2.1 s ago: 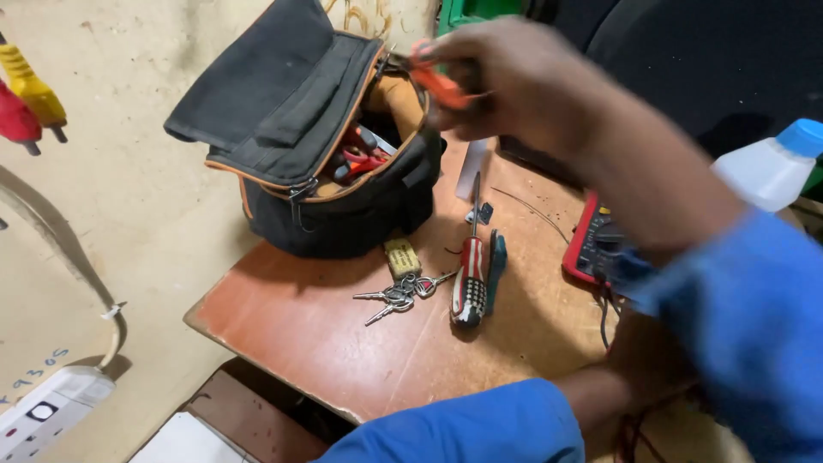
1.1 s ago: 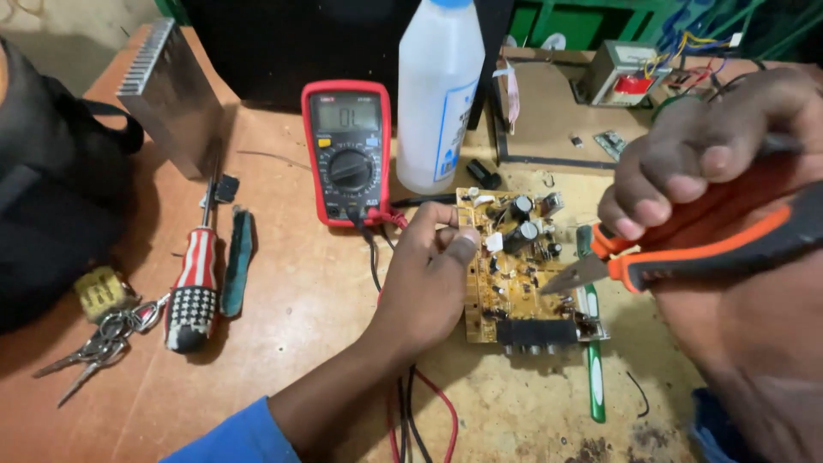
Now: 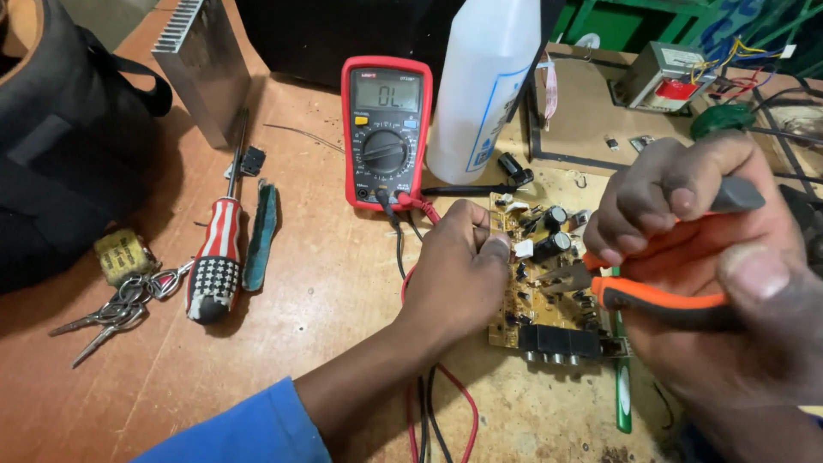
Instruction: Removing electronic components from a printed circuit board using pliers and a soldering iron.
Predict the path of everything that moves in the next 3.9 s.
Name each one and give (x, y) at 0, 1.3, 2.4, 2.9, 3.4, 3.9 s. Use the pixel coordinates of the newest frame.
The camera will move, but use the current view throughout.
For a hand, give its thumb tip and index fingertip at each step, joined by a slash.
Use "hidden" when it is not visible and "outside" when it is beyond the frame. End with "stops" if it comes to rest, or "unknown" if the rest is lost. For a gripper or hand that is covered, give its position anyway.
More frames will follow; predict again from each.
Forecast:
orange-handled needle-nose pliers: (611, 279) (607, 268) (642, 243) (647, 239) (618, 255) (610, 274)
yellow printed circuit board: (547, 283) (545, 284) (556, 297) (554, 288) (546, 284) (546, 285)
right hand: (728, 267)/(690, 213) (695, 215)/(692, 197) (770, 138)/(734, 173) (789, 140)/(764, 157) (723, 217)/(699, 153) (695, 243)/(706, 206)

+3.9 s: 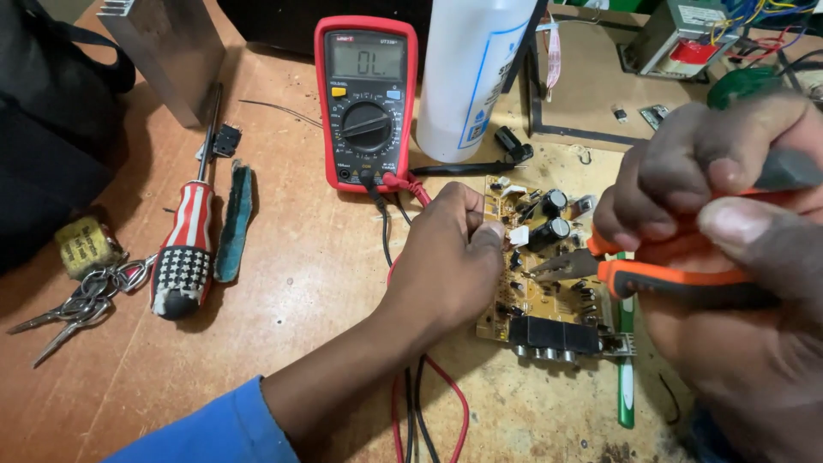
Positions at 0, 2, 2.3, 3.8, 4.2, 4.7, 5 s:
orange-handled needle-nose pliers: (612, 262) (770, 142) (714, 149) hidden hidden hidden hidden
yellow printed circuit board: (543, 270) (550, 257) (551, 243) (545, 234) (554, 245) stops
left hand: (491, 221)/(481, 234) (495, 211)/(502, 207) (481, 191)/(494, 183) (468, 163)/(484, 178) (471, 173)/(486, 187) (471, 168)/(488, 184) (480, 173)/(498, 178)
right hand: (716, 226)/(730, 181) (781, 123)/(765, 136) (793, 99)/(766, 116) (599, 227)/(582, 210) (616, 227)/(589, 218) (584, 245)/(582, 237) (579, 242)/(590, 238)

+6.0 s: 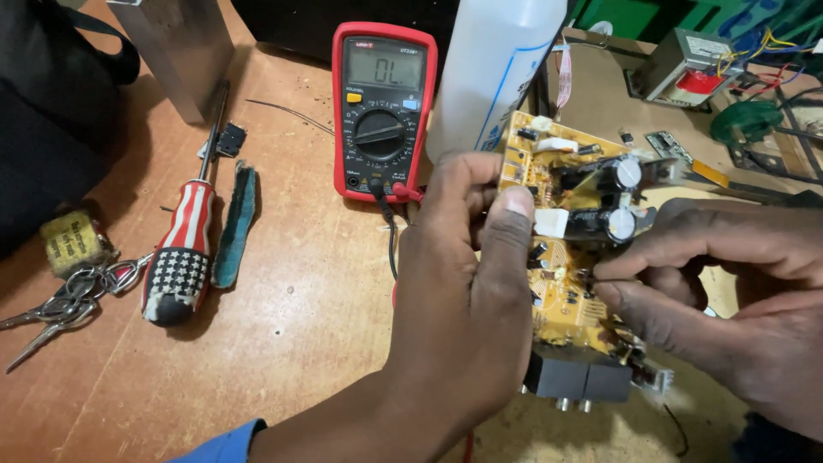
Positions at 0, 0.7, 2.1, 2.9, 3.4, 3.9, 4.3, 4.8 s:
yellow printed circuit board: (575, 261) (573, 256) (592, 270) (576, 254) (571, 252) (571, 260) (571, 262) (566, 255)
left hand: (511, 187)/(526, 195) (508, 178)/(525, 190) (531, 193)/(547, 196) (504, 179)/(525, 188) (501, 177)/(516, 189) (507, 185)/(527, 193) (507, 185)/(526, 192) (506, 181)/(525, 186)
right hand: (597, 287)/(595, 276) (599, 280)/(597, 264) (619, 287)/(613, 251) (613, 285)/(597, 261) (608, 276)/(595, 257) (587, 288)/(593, 276) (585, 287)/(584, 281) (585, 273)/(584, 277)

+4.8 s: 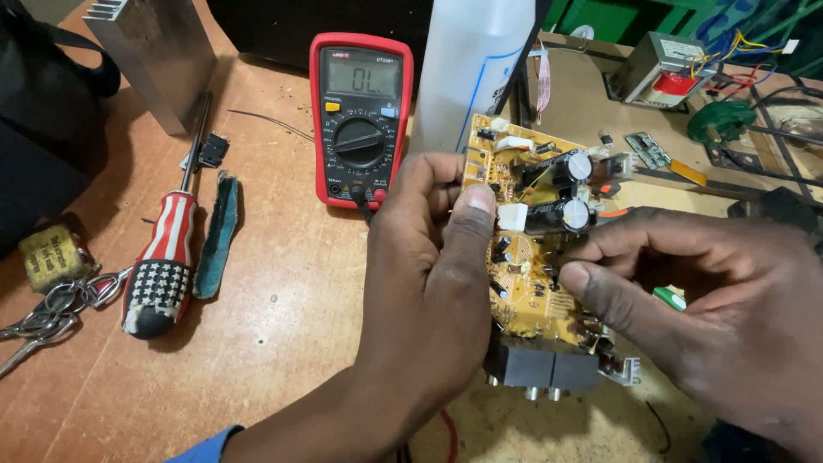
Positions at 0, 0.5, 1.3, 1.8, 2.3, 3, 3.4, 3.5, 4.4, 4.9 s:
yellow printed circuit board: (540, 257) (545, 271) (565, 284) (559, 276) (548, 235) (539, 306) (522, 314) (521, 315) (524, 302) (550, 323)
small black cylindrical capacitor: hidden hidden hidden hidden hidden (505, 160) (505, 160) (505, 160) (576, 137) (563, 251)
left hand: (479, 187)/(499, 191) (474, 191)/(487, 210) (506, 186)/(519, 181) (500, 187)/(516, 192) (480, 163)/(496, 166) (502, 220)/(509, 245) (478, 248)/(485, 240) (476, 252)/(486, 233) (480, 242)/(487, 199) (557, 289)/(560, 225)
right hand: (563, 275)/(562, 278) (583, 264)/(577, 254) (582, 282)/(594, 250) (567, 300)/(596, 260) (618, 241)/(618, 227) (689, 141)/(685, 173) (595, 172)/(582, 172) (561, 166)/(555, 160) (562, 155)/(579, 155) (566, 272)/(564, 274)

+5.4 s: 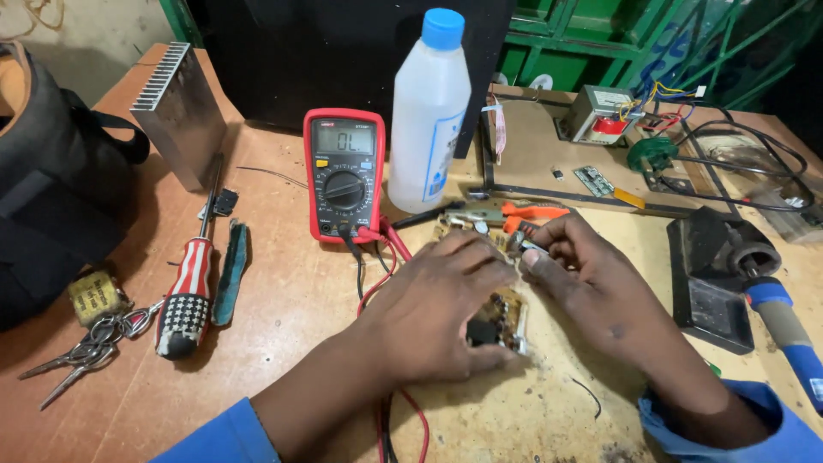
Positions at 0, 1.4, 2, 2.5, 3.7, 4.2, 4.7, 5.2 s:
yellow printed circuit board: (499, 309) (451, 260) stops
small black cylindrical capacitor: (518, 243) (551, 283) (537, 269) (516, 262) (535, 302) (533, 297) (565, 329) hidden
blue-handled soldering iron: (781, 324) (781, 324) (781, 324) (781, 324) outside outside outside outside
black soldering iron stand: (715, 277) (715, 277) (715, 277) (715, 277) (715, 277) (715, 277) (715, 277) (720, 299)
left hand: (516, 368)/(518, 279) (544, 300)/(546, 265) (535, 288)/(542, 250) (517, 272)/(527, 243) (542, 317)/(545, 288) (544, 315)/(540, 286) (579, 354)/(581, 315) (704, 371)/(706, 359)
right hand: (528, 256)/(530, 255) (578, 292)/(540, 270) (556, 295)/(521, 268) (534, 280)/(502, 249) outside unknown

